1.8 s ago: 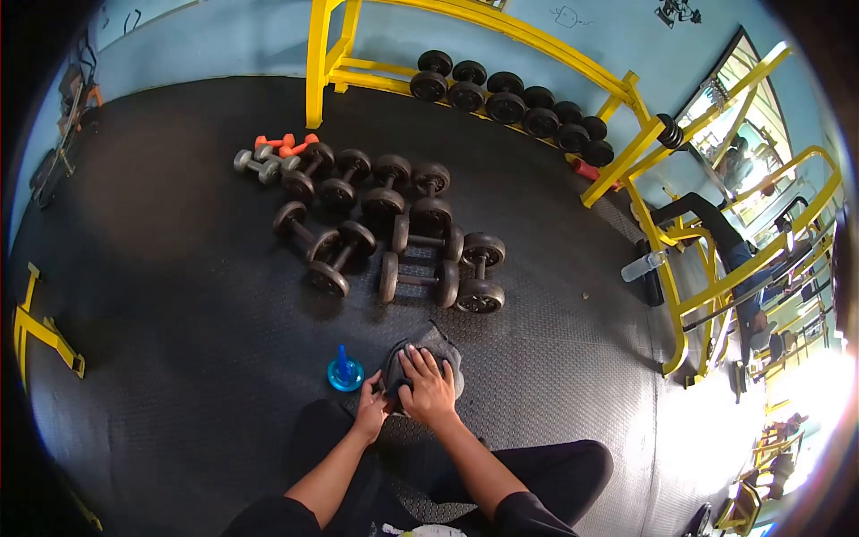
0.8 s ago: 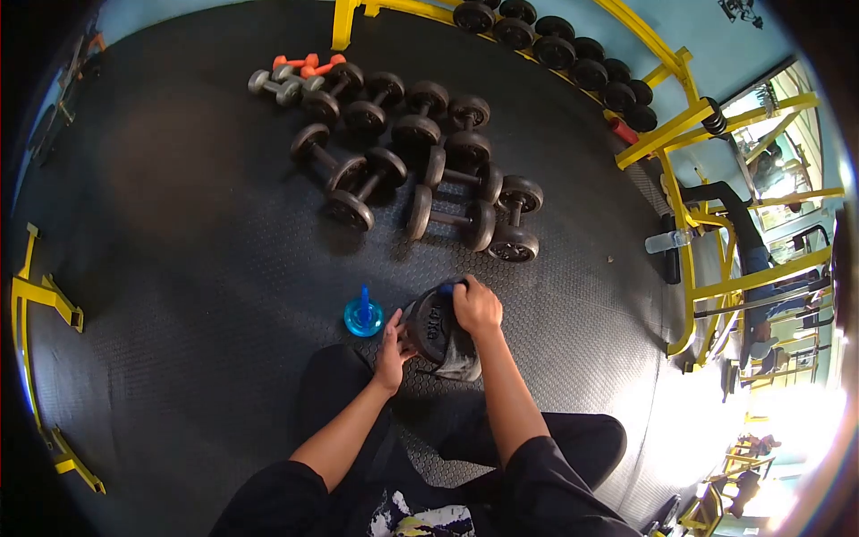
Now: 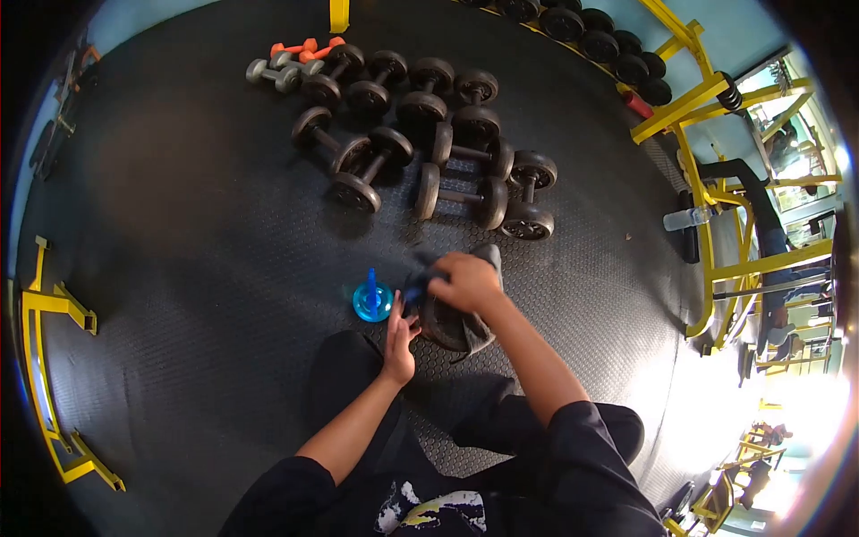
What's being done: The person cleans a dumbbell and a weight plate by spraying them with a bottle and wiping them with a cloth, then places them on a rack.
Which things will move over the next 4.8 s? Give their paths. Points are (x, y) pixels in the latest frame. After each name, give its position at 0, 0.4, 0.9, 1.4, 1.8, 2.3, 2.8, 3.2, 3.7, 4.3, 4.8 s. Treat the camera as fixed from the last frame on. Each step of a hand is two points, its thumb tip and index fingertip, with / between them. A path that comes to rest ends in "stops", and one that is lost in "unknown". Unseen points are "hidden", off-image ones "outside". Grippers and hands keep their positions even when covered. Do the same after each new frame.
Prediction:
black 14 kg dumbbell: (446, 309) (464, 308) (445, 301) (459, 304) (468, 311) (482, 307) (539, 306) (532, 316) (561, 315) (520, 312) (498, 316)
gray and blue cloth: (459, 301) (480, 323) (477, 301) (467, 315) (505, 333) (532, 348) (541, 374) (562, 386) (562, 384) hidden hidden
left hand: (395, 321)/(400, 297) (416, 330)/(416, 303) (377, 321)/(383, 299) (396, 322)/(395, 301) (427, 318)/(415, 292) (453, 303)/(443, 273) (551, 299)/(545, 261) (567, 333)/(577, 302) (471, 342)/(466, 348) (465, 315)/(485, 315) (462, 318)/(460, 322)
right hand: (431, 286)/(440, 274) (496, 309)/(503, 311) (437, 303)/(458, 281) (462, 378)/(451, 358) (512, 384)/(513, 371) (541, 402)/(541, 387) (552, 435)/(543, 422) (566, 431)/(559, 419) (528, 345)/(543, 338) (483, 290)/(513, 292) (507, 319)/(516, 300)

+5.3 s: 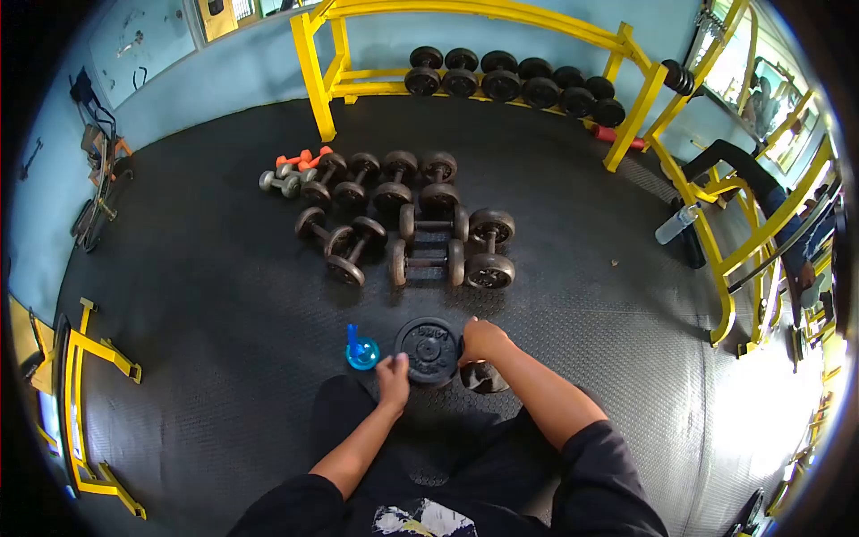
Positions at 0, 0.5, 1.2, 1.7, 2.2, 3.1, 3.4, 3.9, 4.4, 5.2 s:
gray and blue cloth: (483, 376) (472, 317) (547, 276) (556, 295) (572, 297) (545, 284) (527, 315) (443, 360) (429, 339) (420, 345)
blue spray bottle: (361, 350) (361, 350) (365, 352) (402, 423) (408, 423) (366, 362) stops
left hand: (404, 357)/(391, 360) (376, 359)/(337, 324) (364, 347)/(355, 321) (406, 402)/(402, 392) (417, 408)/(412, 395) (365, 360)/(353, 340) (367, 360)/(345, 334) (388, 355)/(405, 357) (394, 358)/(408, 362) (389, 357)/(407, 355)
right hand: (461, 368)/(474, 340) (487, 291)/(497, 294) (587, 273)/(587, 251) (591, 271)/(584, 260) (600, 283)/(600, 271) (576, 269)/(571, 267) (567, 286)/(562, 283) (435, 395)/(434, 365) (407, 362)/(404, 339) (381, 360)/(388, 325)

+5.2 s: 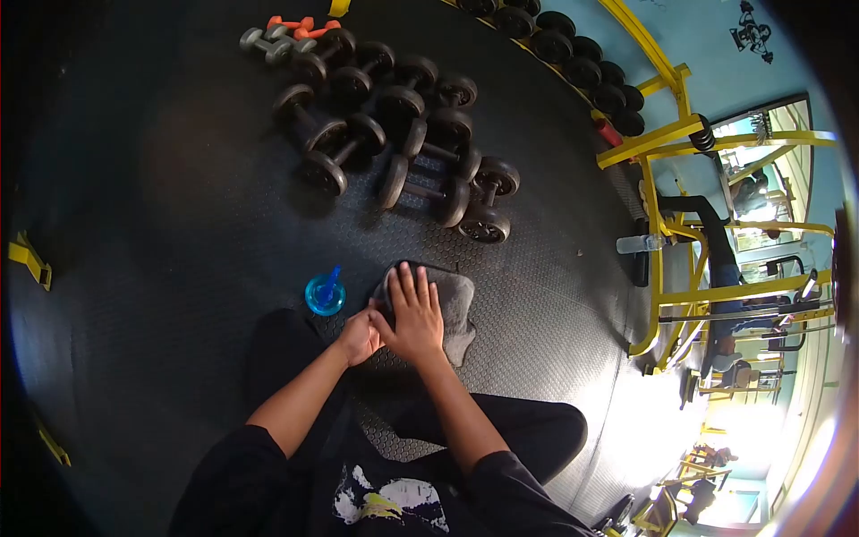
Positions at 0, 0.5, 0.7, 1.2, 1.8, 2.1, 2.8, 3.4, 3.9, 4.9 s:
black 14 kg dumbbell: (416, 306) (415, 306) (414, 305) (412, 310) (412, 307) (414, 304) (409, 305) (413, 301) (425, 306) (472, 314)
gray and blue cloth: (436, 306) (454, 330) (455, 300) (422, 246) (432, 370) (384, 336) (375, 301) (381, 309) (446, 360) (575, 344)
left hand: (373, 301)/(392, 301) (359, 288)/(386, 290) (350, 283)/(380, 286) (332, 279)/(363, 281) (351, 286)/(376, 293) (349, 287)/(371, 294) (349, 294)/(363, 299) (401, 348)/(395, 327) (407, 303)/(389, 279) (510, 329)/(509, 310)
right hand: (378, 313)/(396, 271) (437, 339)/(459, 304) (463, 284)/(454, 272) (378, 298)/(386, 297) (454, 293)/(460, 290) (412, 331)/(400, 325) (377, 317)/(382, 300) (401, 326)/(393, 303) (460, 350)/(460, 355) (586, 340)/(587, 342)

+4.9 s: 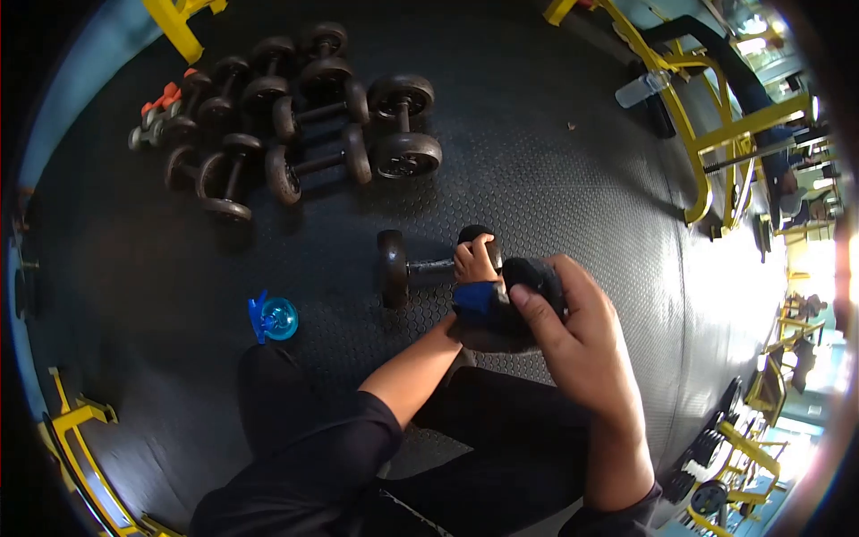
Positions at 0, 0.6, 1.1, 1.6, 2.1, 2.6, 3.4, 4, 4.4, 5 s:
black 14 kg dumbbell: (432, 268) (436, 265) (436, 265) (452, 262) (453, 261) (441, 251) (439, 251) (428, 260) (430, 253) (435, 253)
gray and blue cloth: (503, 306) (475, 324) (493, 346) (425, 267) (422, 238) (420, 281) (469, 297) (471, 245) (475, 247) (457, 280)
left hand: (494, 264)/(481, 243) (446, 347)/(443, 325) (397, 253)/(390, 232) (379, 236)/(389, 226) (384, 231)/(391, 222) (382, 212)/(391, 208) (380, 214)/(391, 214) (380, 240)/(390, 231) (381, 230)/(390, 225) (380, 223)/(391, 219)
right hand: (521, 295)/(537, 289) (512, 287)/(506, 284) (482, 334)/(481, 334) (397, 282)/(395, 292) (398, 224)/(399, 257) (391, 303)/(399, 276) (463, 300)/(460, 290) (464, 287)/(462, 255) (465, 283)/(466, 262) (450, 281)/(451, 273)

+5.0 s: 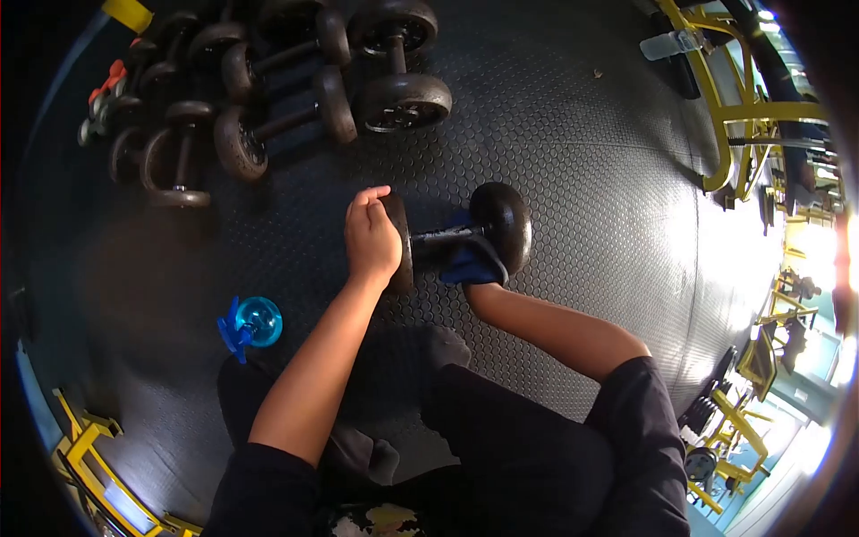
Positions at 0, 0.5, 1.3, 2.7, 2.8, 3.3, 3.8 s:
black 14 kg dumbbell: (450, 238) (455, 239) (470, 243) (483, 250) (478, 253) (475, 265) (467, 268)
gray and blue cloth: (471, 258) (476, 231) (452, 234) (399, 256) (404, 236) (474, 337) (511, 257)
left hand: (373, 201)/(388, 193) (375, 212)/(389, 201) (378, 214)/(392, 204) (326, 219)/(367, 200) (320, 220)/(360, 197) (377, 213)/(370, 201) (378, 223)/(378, 212)
right hand: (462, 260)/(462, 248) (465, 249)/(465, 200) (454, 254)/(451, 232) (369, 212)/(369, 207) (386, 257)/(386, 219) (487, 315)/(482, 293) (493, 244)/(500, 209)

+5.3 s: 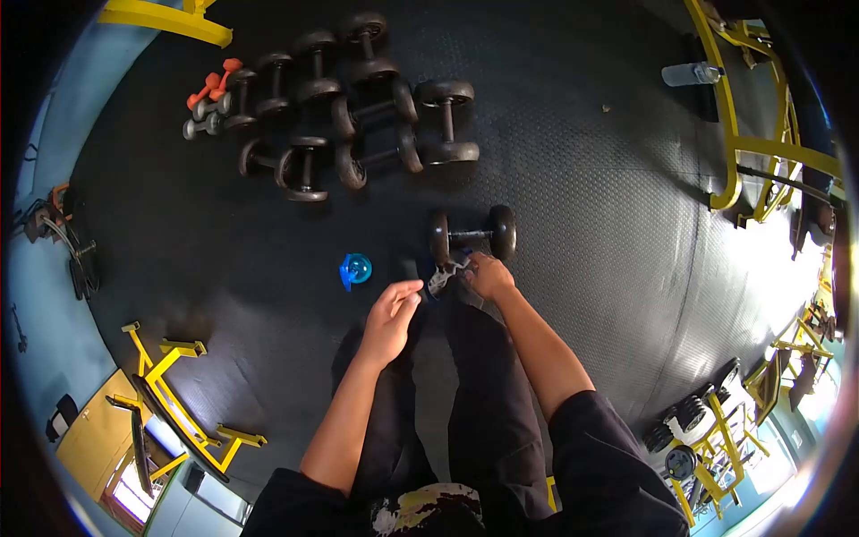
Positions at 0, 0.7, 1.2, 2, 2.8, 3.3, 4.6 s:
black 14 kg dumbbell: (471, 235) (472, 234) (483, 223) outside hidden outside outside
left hand: (414, 298)/(419, 288) (411, 217)/(413, 210) (353, 194)/(362, 185) outside outside outside outside
right hand: (467, 274)/(472, 258) (460, 249)/(467, 239) (474, 244)/(476, 239) outside unknown

